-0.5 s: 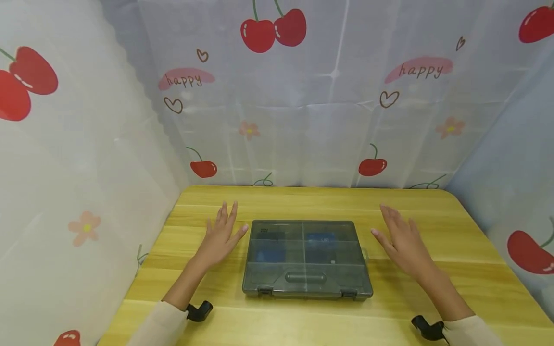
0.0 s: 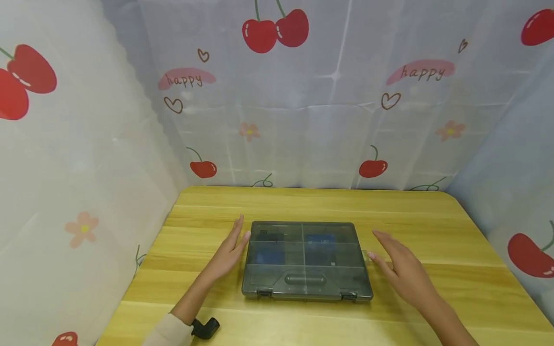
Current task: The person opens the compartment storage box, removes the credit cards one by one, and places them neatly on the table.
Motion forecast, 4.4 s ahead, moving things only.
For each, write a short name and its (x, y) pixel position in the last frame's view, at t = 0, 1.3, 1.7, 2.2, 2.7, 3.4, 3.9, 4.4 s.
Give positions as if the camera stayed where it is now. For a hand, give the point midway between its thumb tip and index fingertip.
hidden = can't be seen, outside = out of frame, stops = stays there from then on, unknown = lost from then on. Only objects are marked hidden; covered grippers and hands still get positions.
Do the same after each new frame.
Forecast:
left hand: (248, 224) (255, 234) stops
right hand: (372, 243) (350, 296) (350, 300) (352, 301) (352, 301) (349, 305) (349, 308) (343, 306)

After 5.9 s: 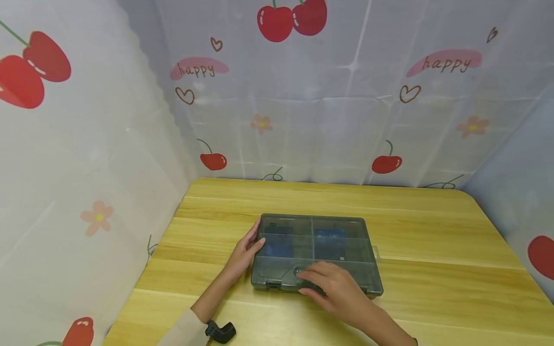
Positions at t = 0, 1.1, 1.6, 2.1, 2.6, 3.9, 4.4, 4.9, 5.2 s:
right hand: (300, 285) (280, 286) (278, 287) (280, 289) (280, 289) (279, 296) (280, 299) (282, 299) (291, 297)

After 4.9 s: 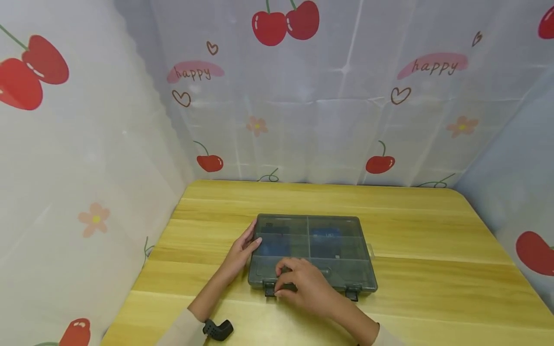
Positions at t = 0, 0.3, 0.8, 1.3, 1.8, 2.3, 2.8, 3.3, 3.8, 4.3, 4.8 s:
left hand: (261, 229) (261, 229) (259, 233) (256, 245) (254, 252) (254, 255) (254, 256) (253, 255) (250, 256) (248, 249) (248, 243)
right hand: (278, 297) (287, 294) (319, 270) (359, 257) (368, 260) (368, 264) (369, 265) (371, 265) (372, 266) (377, 261) (379, 257)

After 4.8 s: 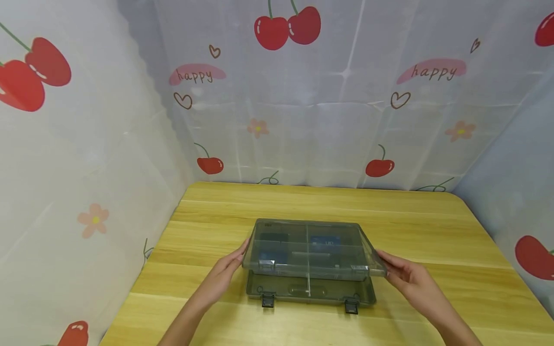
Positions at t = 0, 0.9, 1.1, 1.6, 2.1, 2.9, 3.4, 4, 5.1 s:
translucent gray compartment storage box: (310, 259) (311, 257) (310, 256) (310, 256) (311, 252) (311, 246) (311, 244) stops
left hand: (248, 245) (251, 236) (251, 232) (254, 222) (254, 213) (256, 206) (260, 206) (261, 210) (260, 213)
right hand: (380, 260) (382, 244) (382, 240) (381, 229) (380, 220) (378, 202) (375, 198) (368, 206) (361, 215)

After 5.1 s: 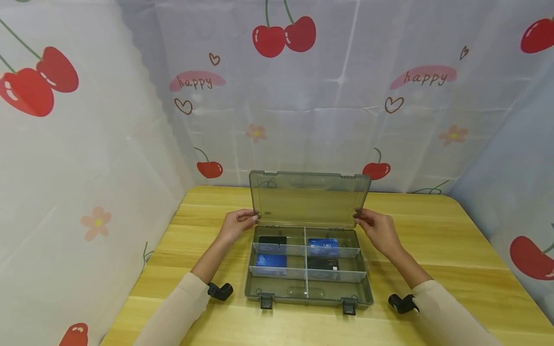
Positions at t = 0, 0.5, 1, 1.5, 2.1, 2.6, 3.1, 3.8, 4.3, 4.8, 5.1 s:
left hand: (259, 215) (260, 215) (260, 215) (261, 217) (260, 219) (259, 218) (251, 221) (253, 232) stops
right hand: (357, 216) (356, 215) (356, 215) (354, 216) (354, 219) (354, 220) (356, 220) (353, 224) (347, 230) (341, 235) (340, 237)

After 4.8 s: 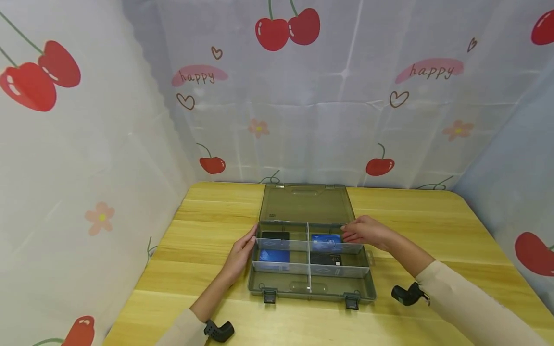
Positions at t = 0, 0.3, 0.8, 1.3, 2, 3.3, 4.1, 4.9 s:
blue VIP card: (326, 241) (327, 242) (324, 241) (323, 242) (324, 240) (323, 236) (334, 224) (355, 211)
right hand: (344, 231) (343, 233) (339, 232) (339, 232) (339, 229) (333, 230) (348, 216) (370, 204)

